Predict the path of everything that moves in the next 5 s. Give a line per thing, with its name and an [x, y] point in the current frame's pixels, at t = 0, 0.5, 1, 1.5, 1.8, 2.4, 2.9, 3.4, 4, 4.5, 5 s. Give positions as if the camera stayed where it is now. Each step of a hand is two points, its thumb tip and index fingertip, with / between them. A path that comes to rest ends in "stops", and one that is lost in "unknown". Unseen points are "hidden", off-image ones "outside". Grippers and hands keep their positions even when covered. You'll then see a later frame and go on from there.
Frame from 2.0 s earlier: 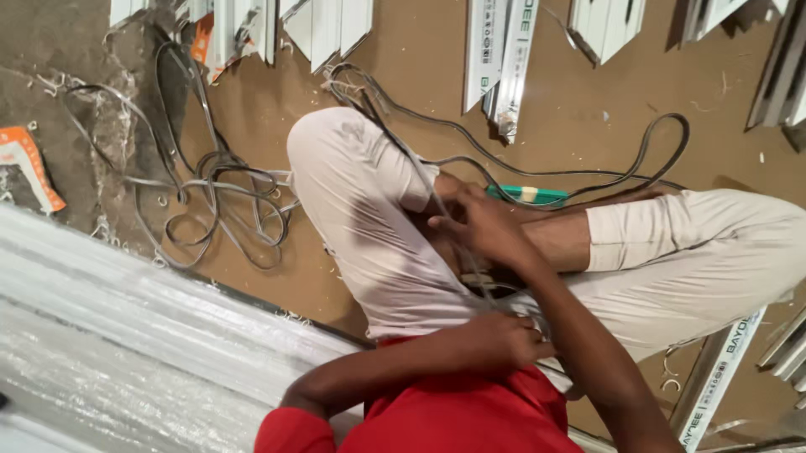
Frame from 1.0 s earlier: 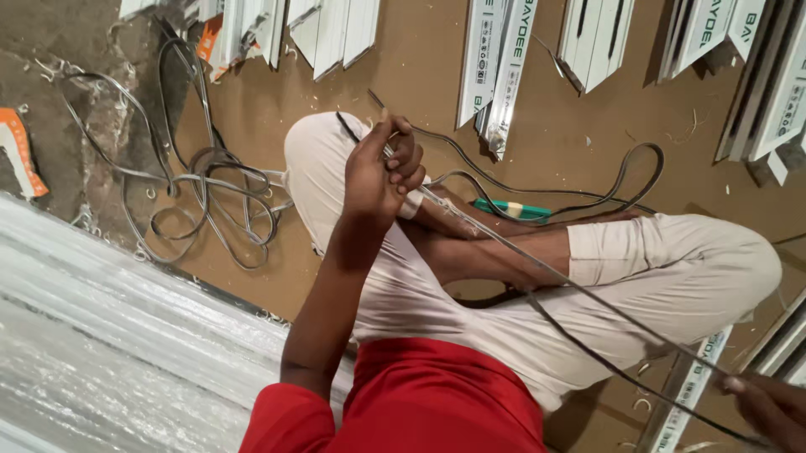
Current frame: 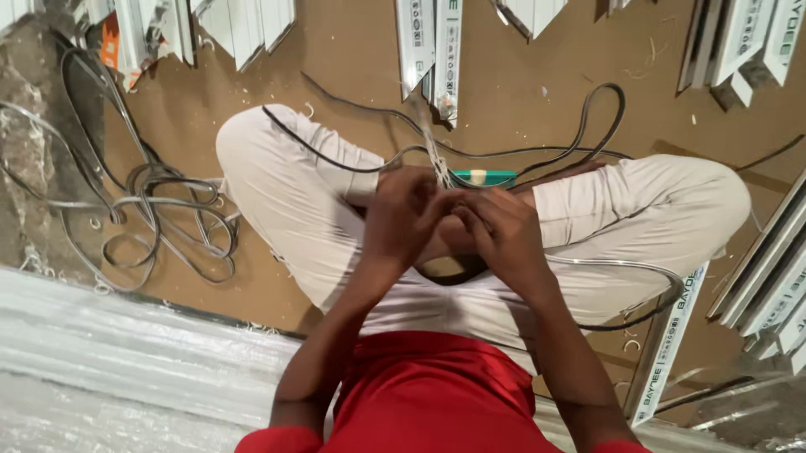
white mitred PVC profile: [416, 45] [416, 45] [416, 45] [416, 45] [416, 45] [416, 45] [413, 18] [418, 42] [470, 82] [461, 84] [469, 86]
grey weatherseal strip: [630, 264] [635, 265] [639, 271] [647, 280] [623, 269] [652, 273] [646, 274] [647, 276] [632, 250] [643, 244] [647, 244]
short frayed strip scrap: [431, 141] [376, 140] [325, 160] hidden hidden hidden hidden hidden hidden hidden hidden
left hand: [449, 197]/[424, 202] [415, 179]/[410, 190] [305, 141]/[321, 151] [6, 103]/[8, 121] [339, 179]/[359, 163] [447, 247]/[440, 243] [436, 11]/[386, 12] [404, 24]/[430, 36] [498, 90]/[465, 36] [457, 74]/[468, 31] [451, 69]/[466, 34]
right hand: [461, 212]/[462, 196] [469, 215]/[466, 185] [524, 214]/[523, 212] [569, 208]/[561, 196] [493, 198]/[486, 195] [459, 262]/[462, 234] [481, 258]/[475, 246] [476, 213]/[467, 210] [492, 202]/[484, 213] [485, 196]/[470, 207] [478, 192]/[464, 205]

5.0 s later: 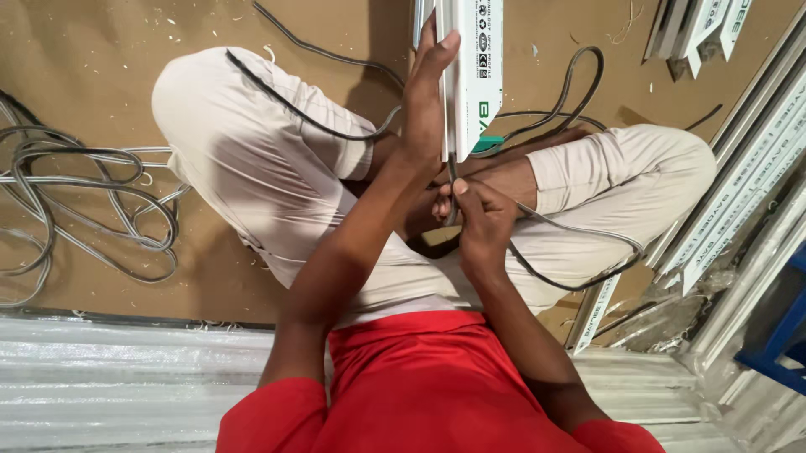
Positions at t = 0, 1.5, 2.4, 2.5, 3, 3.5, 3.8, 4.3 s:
white mitred PVC profile: [472, 73] [474, 65] outside outside outside outside outside outside
grey weatherseal strip: [617, 237] [506, 192] [678, 242] [699, 286] [532, 266] [540, 85] [534, 233] [510, 233]
left hand: [445, 46]/[450, 3] [446, 33]/[481, 38] outside outside outside [534, 40]/[594, 85] [553, 70]/[585, 95] [535, 79]/[571, 96]
right hand: [459, 182]/[442, 194] outside [710, 405]/[712, 369] outside [555, 322]/[582, 281] [469, 195]/[519, 119] [437, 20]/outside [448, 76]/[496, 9]

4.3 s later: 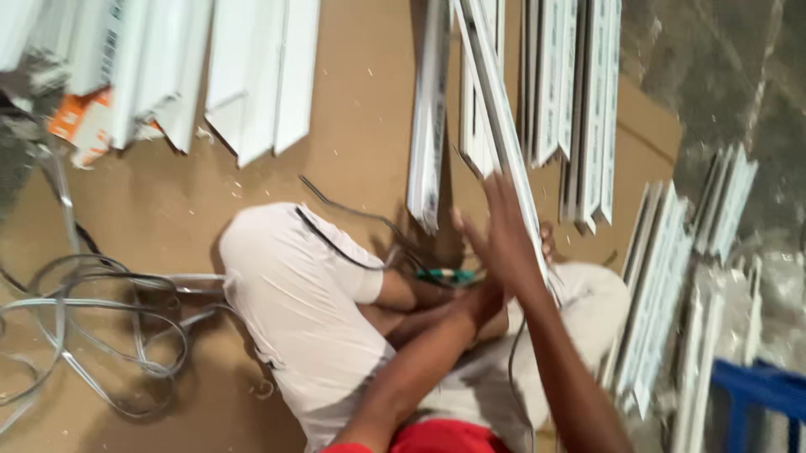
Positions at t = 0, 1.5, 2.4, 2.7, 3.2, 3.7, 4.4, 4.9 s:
white mitred PVC profile: [497, 126] [481, 104] [479, 161] [472, 146] [462, 167] [427, 161] [452, 160] [453, 159]
grey weatherseal strip: [514, 333] [493, 127] [498, 164] [488, 143] hidden hidden hidden hidden
long dark weatherseal strip: [397, 233] [397, 233] [397, 233] [397, 233] [536, 248] [535, 230] [522, 211] [533, 227]
left hand: [509, 213]/[536, 225] [486, 207]/[514, 210] [466, 190]/[485, 181] [459, 196]/[473, 193] [443, 154]/[480, 182] [430, 159]/[437, 150] [453, 180]/[450, 163] [456, 212]/[459, 176]
right hand: [456, 215]/[485, 173] [475, 192]/[486, 160] [528, 197]/[496, 172] [506, 174]/[480, 153] [553, 211]/[541, 208] [388, 225]/[388, 216] [445, 264]/[449, 256] [467, 279]/[466, 275]

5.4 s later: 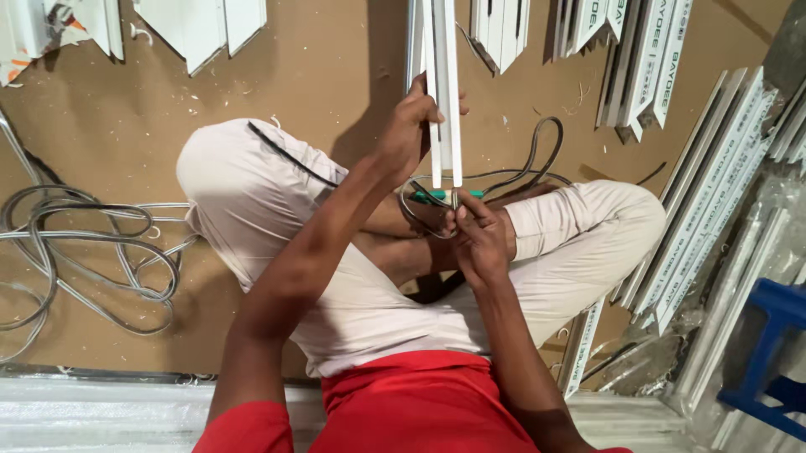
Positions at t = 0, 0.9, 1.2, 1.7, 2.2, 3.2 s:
white mitred PVC profile: [443, 82] [450, 110] [449, 119] [448, 122] [449, 122] [450, 130]
left hand: [438, 115]/[447, 74] [460, 88]/[447, 87] stops
right hand: [460, 211]/[455, 195] [458, 208]/[442, 207] [462, 202]/[439, 201] stops

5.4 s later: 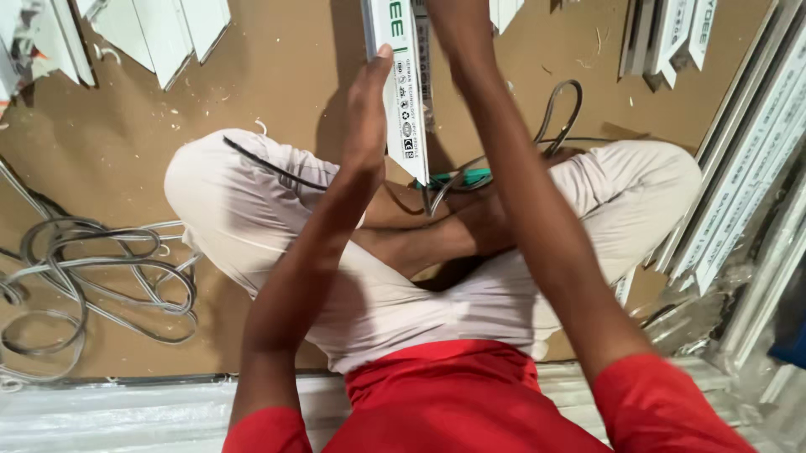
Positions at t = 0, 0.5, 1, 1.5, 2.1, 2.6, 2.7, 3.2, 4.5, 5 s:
white mitred PVC profile: [401, 86] [398, 61] [371, 8] outside outside outside outside outside outside outside
long dark weatherseal strip: [550, 111] [551, 99] [545, 118] [565, 105] [524, 136] [495, 158] [559, 100] [556, 127] [570, 154] [543, 152]
left hand: [385, 54]/[385, 49] [377, 42]/[389, 41] [353, 30]/[396, 45] [332, 20]/[381, 38] [325, 23]/[373, 51] [317, 4]/[372, 42] [321, 2]/[375, 46] [335, 29]/[375, 88] [495, 196]/[485, 180] [333, 189]/[306, 160]
right hand: [417, 12]/outside [417, 4]/outside [396, 73]/[422, 11] outside unknown

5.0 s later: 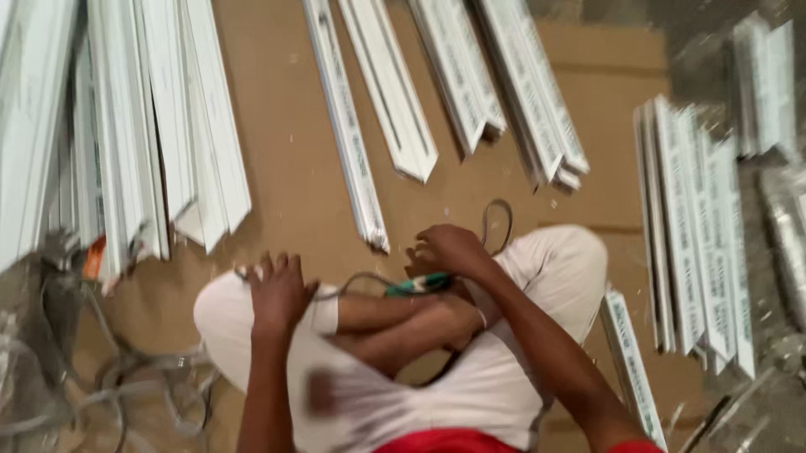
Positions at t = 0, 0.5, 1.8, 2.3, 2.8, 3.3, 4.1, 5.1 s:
long dark weatherseal strip: [489, 220] [473, 200] hidden hidden [489, 291] [432, 245] [497, 240] [543, 245]
tangled bundle of grey strip: [126, 390] [126, 390] [123, 359] [93, 401] [74, 413] [145, 350] [38, 401] [104, 365]
left hand: [317, 278]/[296, 259] [313, 287]/[311, 276] [86, 324]/[87, 323] [218, 332]/[201, 322] [13, 420]/[33, 410] [47, 440]/[44, 446] [364, 269]/[377, 260] [391, 255]/[386, 240]
right hand: [417, 251]/[414, 234] [372, 237]/[371, 226] unknown

